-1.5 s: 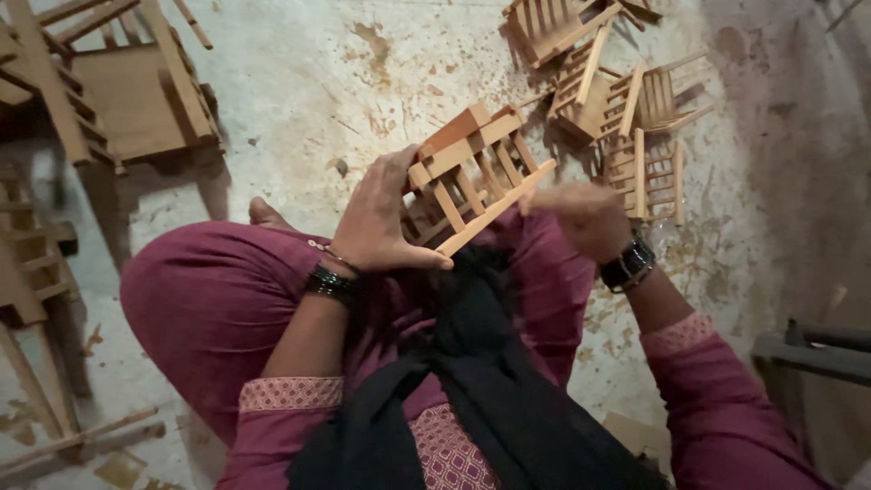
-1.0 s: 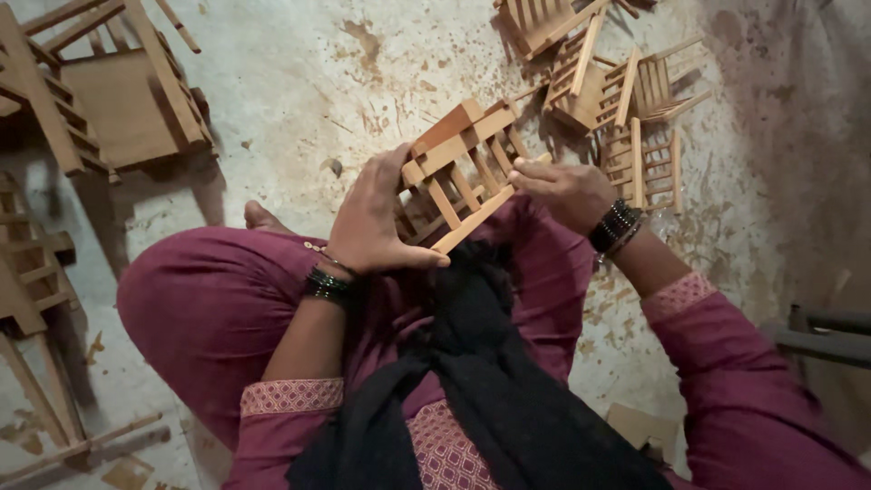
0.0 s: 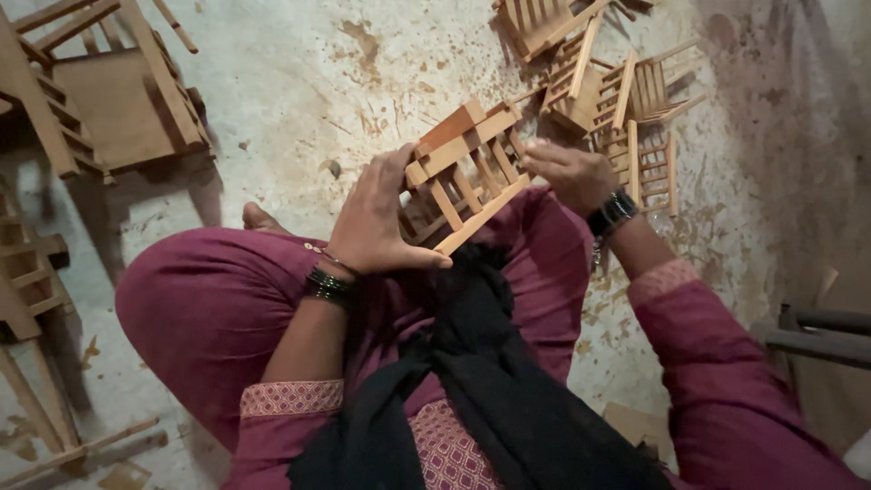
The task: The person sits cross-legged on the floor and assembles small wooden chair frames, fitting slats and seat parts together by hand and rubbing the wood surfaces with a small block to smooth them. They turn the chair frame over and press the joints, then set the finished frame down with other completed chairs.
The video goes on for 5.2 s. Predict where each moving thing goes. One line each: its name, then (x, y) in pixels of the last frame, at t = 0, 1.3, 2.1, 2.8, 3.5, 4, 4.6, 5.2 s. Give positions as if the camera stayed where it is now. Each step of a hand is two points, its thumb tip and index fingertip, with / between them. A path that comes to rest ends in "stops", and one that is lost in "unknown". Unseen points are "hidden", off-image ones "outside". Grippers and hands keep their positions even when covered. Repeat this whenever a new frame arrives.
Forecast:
small wooden frame with slatted sides and one long pole: (468, 177) (471, 174) (480, 170) (481, 156) (474, 156) (469, 171) (469, 177) (463, 177)
small dark piece of sandpaper: hidden hidden (484, 191) (456, 192) (435, 189) (488, 163) hidden hidden
right hand: (540, 165)/(524, 157) (528, 131)/(530, 118) (484, 196)/(481, 183) (462, 193)/(473, 182) (441, 180)/(455, 169) (493, 172)/(504, 147) (490, 236)/(474, 219) (534, 196)/(523, 153)

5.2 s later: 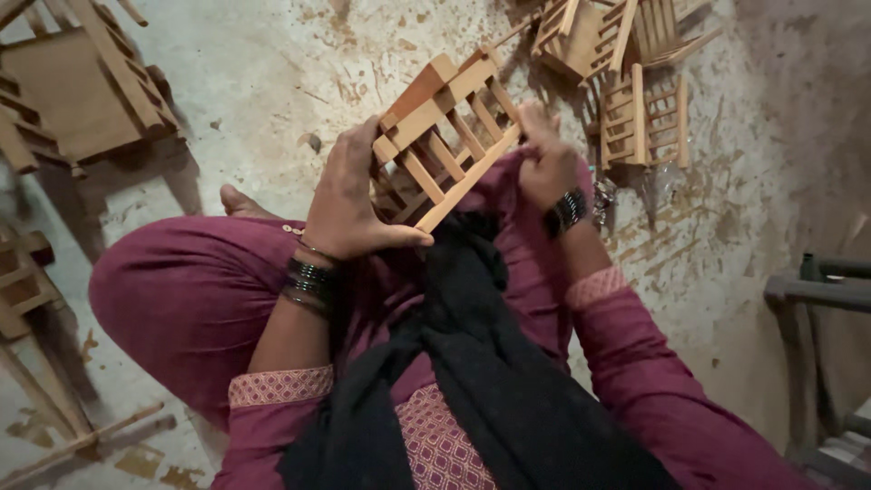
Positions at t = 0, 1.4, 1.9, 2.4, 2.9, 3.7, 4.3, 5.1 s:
small wooden frame with slatted sides and one long pole: (449, 143) (453, 132) (452, 131) (458, 122) (459, 119) (461, 127) (455, 131) (447, 140)
left hand: (432, 241)/(376, 114) (427, 231)/(376, 112) (436, 224)/(387, 107) (438, 218)/(390, 101) (441, 216)/(393, 102) (443, 219)/(396, 102) (434, 228)/(384, 105) (438, 238)/(372, 100)
right hand: (532, 158)/(517, 113) (418, 178)/(404, 159) (431, 130)/(439, 105) (433, 140)/(430, 120) (433, 138)/(426, 119) (464, 184)/(447, 184) (473, 169)/(465, 162) (513, 92)/(498, 83)

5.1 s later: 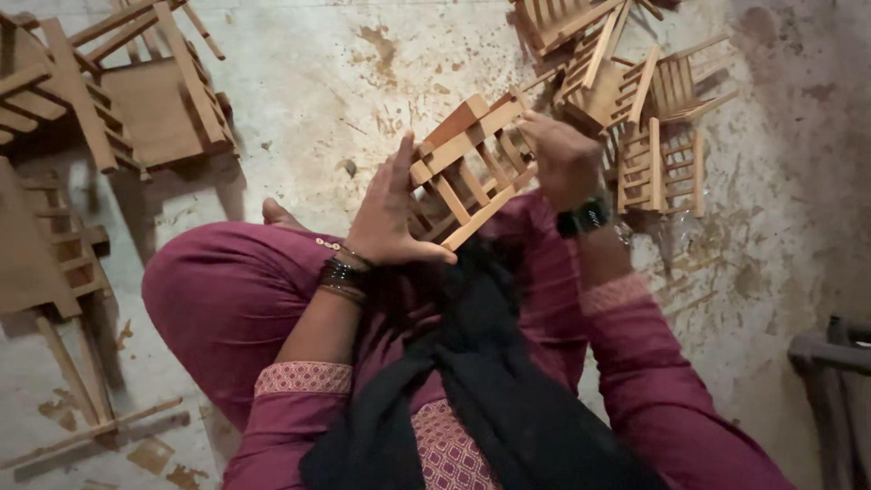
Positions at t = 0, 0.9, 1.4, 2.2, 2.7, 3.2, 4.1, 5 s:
small wooden frame with slatted sides and one long pole: (471, 173) (471, 160) (442, 151) (408, 159) (408, 138) (412, 130) (445, 140) (440, 140)
small dark piece of sandpaper: hidden hidden (530, 142) (570, 109) (527, 142) (455, 129) hidden hidden
left hand: (455, 264)/(406, 133) (453, 247)/(388, 127) (430, 207)/(336, 110) (346, 150)/(307, 117) (324, 164)/(342, 155) (350, 152)/(355, 144) (449, 214)/(400, 152) (420, 217)/(392, 154)
right hand: (535, 135)/(522, 126) (584, 165)/(572, 153) (538, 148)/(541, 134) (580, 114)/(583, 114) (541, 144)/(542, 132) (469, 126)/(460, 118) (389, 42)/(373, 30) (414, 153)/(411, 122)

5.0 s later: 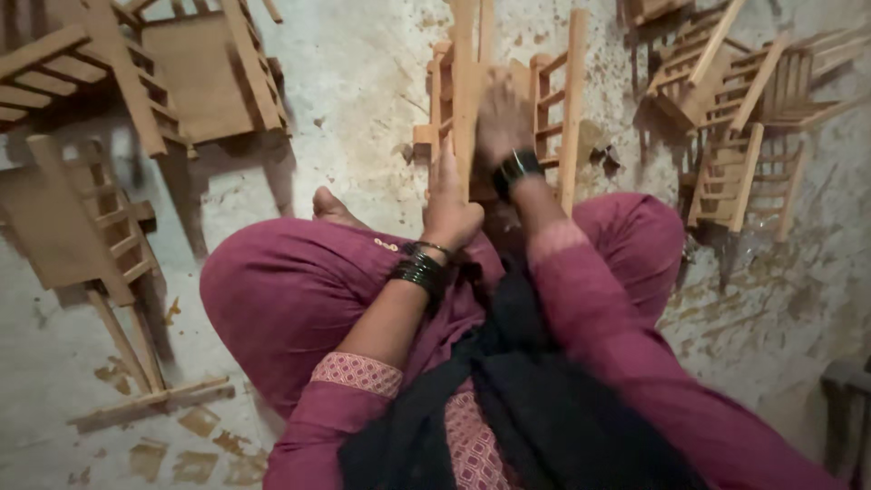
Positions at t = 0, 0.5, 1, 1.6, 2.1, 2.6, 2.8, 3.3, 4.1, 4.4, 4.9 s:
small wooden frame with slatted sides and one long pole: (501, 120) (495, 125) (492, 126) (493, 127) (485, 129) (476, 128) stops
small dark piece of sandpaper: hidden (473, 103) (497, 146) hidden hidden hidden hidden hidden hidden (459, 148) (452, 151)
left hand: (466, 201)/(445, 131) (459, 197)/(441, 130) (469, 178)/(451, 139) (468, 183)/(439, 121) (463, 185)/(437, 122) (447, 188)/(417, 128) (446, 187)/(415, 128) (451, 184)/(423, 119) (463, 181)/(426, 127) (455, 188)/(419, 125) (449, 191)/(414, 127)
right hand: (467, 128)/(468, 90) (461, 122)/(465, 77) (486, 161)/(486, 115) (465, 188)/(460, 139) (470, 169)/(468, 129) (438, 174)/(436, 123) (425, 151)/(424, 98) (452, 145)/(453, 99) (475, 164)/(483, 124) (448, 178)/(447, 133) (441, 174)/(437, 132)

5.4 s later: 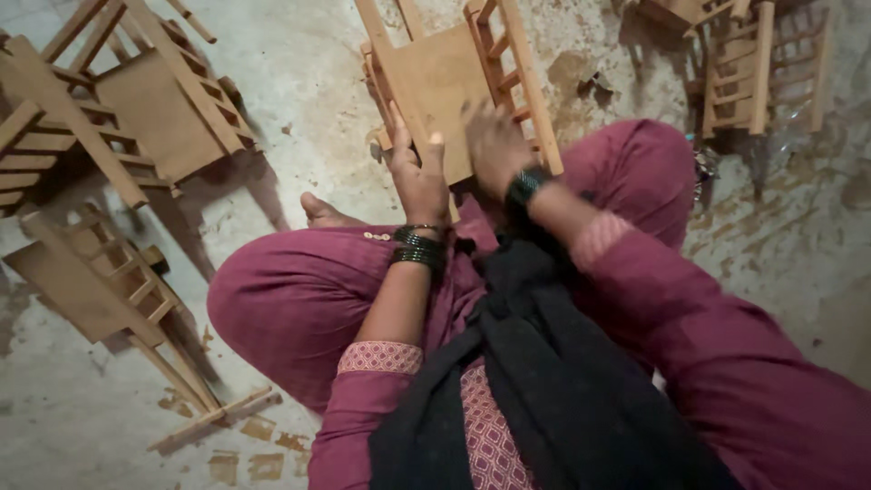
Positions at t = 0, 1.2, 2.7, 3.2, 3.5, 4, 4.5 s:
small wooden frame with slatted sides and one long pole: (446, 95) (402, 89) (408, 100) (407, 99) (410, 100) stops
small dark piece of sandpaper: (471, 109) (428, 179) hidden hidden hidden hidden (379, 42)
left hand: (437, 136)/(390, 99) (383, 123)/(348, 95) (385, 126)/(355, 96) (388, 125)/(355, 97) stops
right hand: (464, 139)/(455, 95) (444, 183)/(440, 155) (432, 128)/(416, 87) (422, 124)/(401, 81) (405, 159)/(380, 117) (391, 145)/(363, 100) (396, 119)/(375, 52)

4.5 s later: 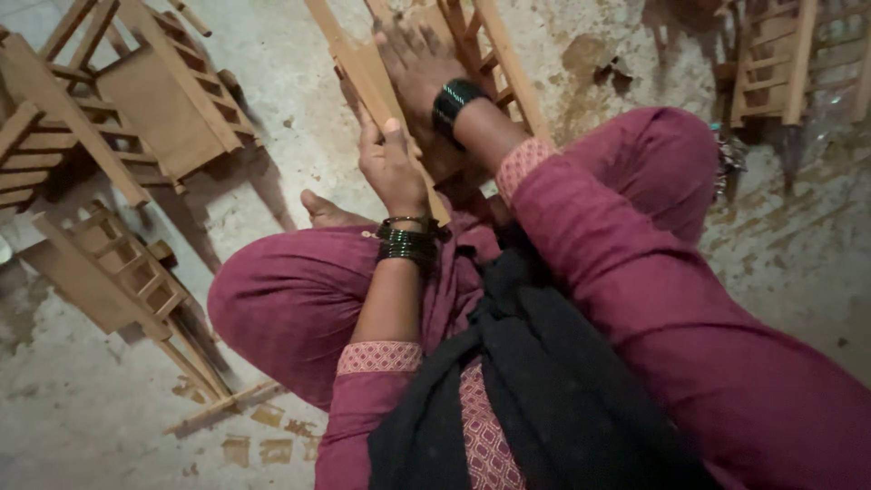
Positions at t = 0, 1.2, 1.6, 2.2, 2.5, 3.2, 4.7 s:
small wooden frame with slatted sides and one long pole: (422, 90) (438, 81) (441, 70) (434, 89) (438, 86) (442, 76) (428, 97)
small dark piece of sandpaper: (386, 26) hidden hidden hidden (453, 123) hidden (462, 105)
left hand: (394, 120)/(361, 92) (419, 99)/(387, 63) (418, 98)/(403, 86) (406, 99)/(390, 72) (411, 108)/(399, 85) (419, 105)/(405, 87) (399, 93)/(356, 52)
right hand: (404, 106)/(382, 36) (447, 80)/(446, 28) (432, 68)/(428, 30) (424, 76)/(412, 35) (449, 152)/(432, 110) (451, 106)/(447, 51) (447, 151)/(445, 105)

